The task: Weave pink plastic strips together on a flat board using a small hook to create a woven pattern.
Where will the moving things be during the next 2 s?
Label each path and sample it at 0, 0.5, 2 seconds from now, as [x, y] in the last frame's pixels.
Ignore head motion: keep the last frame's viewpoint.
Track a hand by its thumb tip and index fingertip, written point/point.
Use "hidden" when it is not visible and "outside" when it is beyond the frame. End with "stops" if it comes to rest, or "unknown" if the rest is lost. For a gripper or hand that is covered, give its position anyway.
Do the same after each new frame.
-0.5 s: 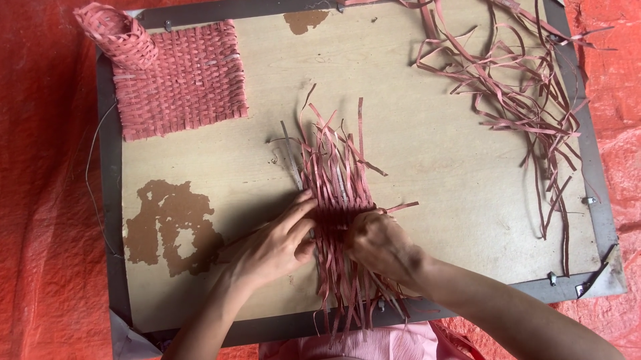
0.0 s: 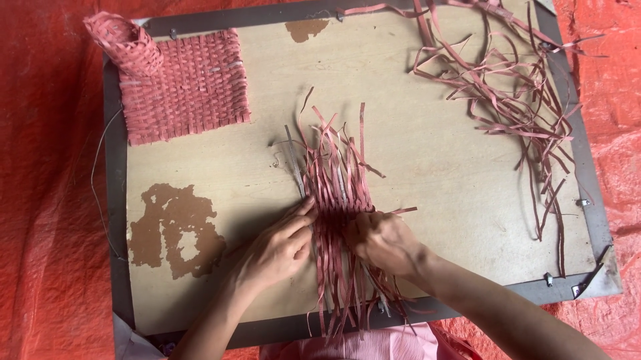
left hand: [306, 240]/[299, 245] [303, 244]/[313, 203] [313, 235]/[314, 218]
right hand: [379, 248]/[379, 246] [348, 230]/[332, 192] [347, 229]/[341, 191]

